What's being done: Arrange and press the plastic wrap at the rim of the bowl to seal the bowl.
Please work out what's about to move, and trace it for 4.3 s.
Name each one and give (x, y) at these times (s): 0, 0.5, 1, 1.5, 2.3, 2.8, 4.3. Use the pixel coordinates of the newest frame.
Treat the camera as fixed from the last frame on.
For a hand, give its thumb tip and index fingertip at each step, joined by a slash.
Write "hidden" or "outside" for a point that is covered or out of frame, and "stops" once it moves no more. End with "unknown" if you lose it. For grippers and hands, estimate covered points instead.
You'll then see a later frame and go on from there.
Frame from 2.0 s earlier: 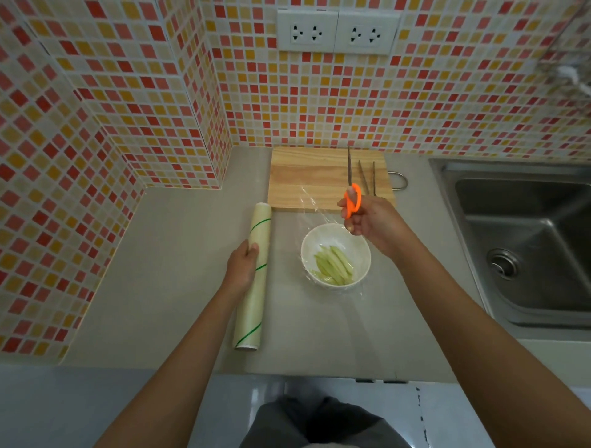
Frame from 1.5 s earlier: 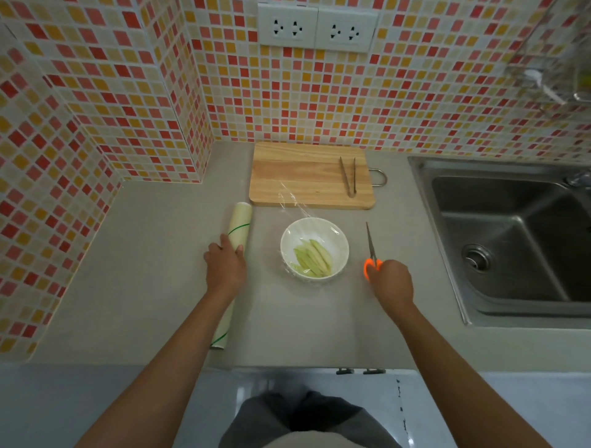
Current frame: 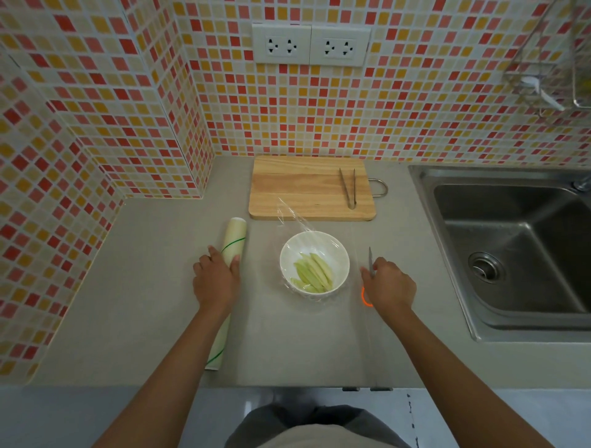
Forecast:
clear plastic wrap sheet: (310, 254) (311, 254) (316, 259) (314, 259) (312, 263) (313, 263) (315, 267)
left hand: (233, 257)/(206, 249) (278, 234)/(280, 253) (285, 238)/(289, 252) (284, 237)/(285, 254) (280, 249)/(283, 258) (282, 253)/(289, 254) (292, 247)/(295, 231)
right hand: (365, 266)/(377, 268) (347, 232)/(341, 225) (337, 237)/(331, 229) (337, 237)/(328, 232) (341, 240)/(327, 239) (344, 240)/(329, 238) (355, 244)/(339, 239)

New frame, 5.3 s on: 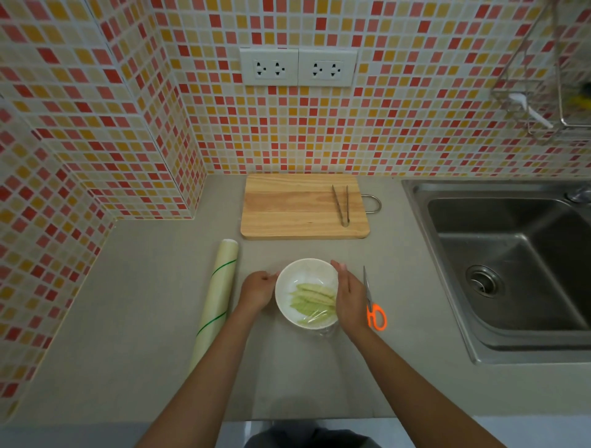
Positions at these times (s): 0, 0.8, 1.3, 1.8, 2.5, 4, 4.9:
left hand: (278, 271)/(269, 287) (263, 268)/(259, 279) (269, 286)/(269, 271) (259, 259)/(270, 248) (270, 263)/(278, 259) (283, 273)/(283, 262) (283, 272)/(286, 266)
right hand: (340, 265)/(328, 262) (327, 274)/(323, 263) (327, 273)/(321, 263) (336, 270)/(329, 257) (338, 256)/(317, 258) (349, 268)/(349, 283) (360, 256)/(348, 257)

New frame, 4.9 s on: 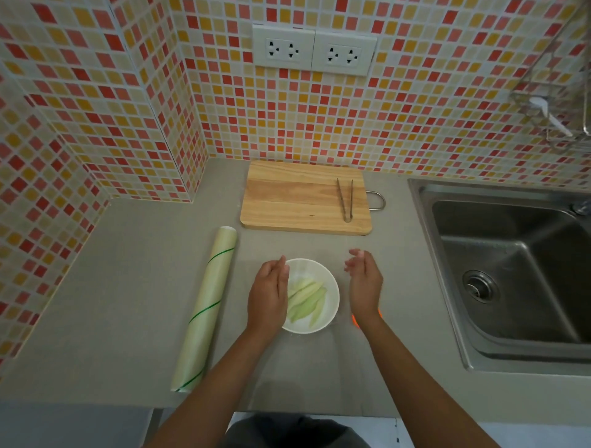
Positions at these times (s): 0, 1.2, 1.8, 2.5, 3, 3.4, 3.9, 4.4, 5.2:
white bowl of green slices: (307, 296) (303, 298) (306, 279) (303, 278) (304, 290) (303, 290) (304, 273) (311, 265) (311, 263)
clear plastic wrap sheet: (308, 294) (303, 296) (306, 277) (304, 276) (304, 288) (303, 288) (304, 272) (311, 263) (311, 261)
left hand: (282, 265)/(285, 258) (264, 271)/(283, 270) (275, 243)/(291, 248) (266, 245)/(284, 260) (284, 245)/(291, 266) (288, 239)/(297, 264) (266, 258)/(280, 249) (264, 242)/(287, 240) (266, 240)/(292, 236)
right hand: (361, 254)/(349, 254) (322, 260)/(308, 262) (340, 249)/(311, 261) (336, 260)/(313, 268) (332, 261)/(312, 271) (328, 259)/(308, 270) (337, 258)/(318, 262) (348, 249)/(331, 254) (351, 250)/(330, 251)

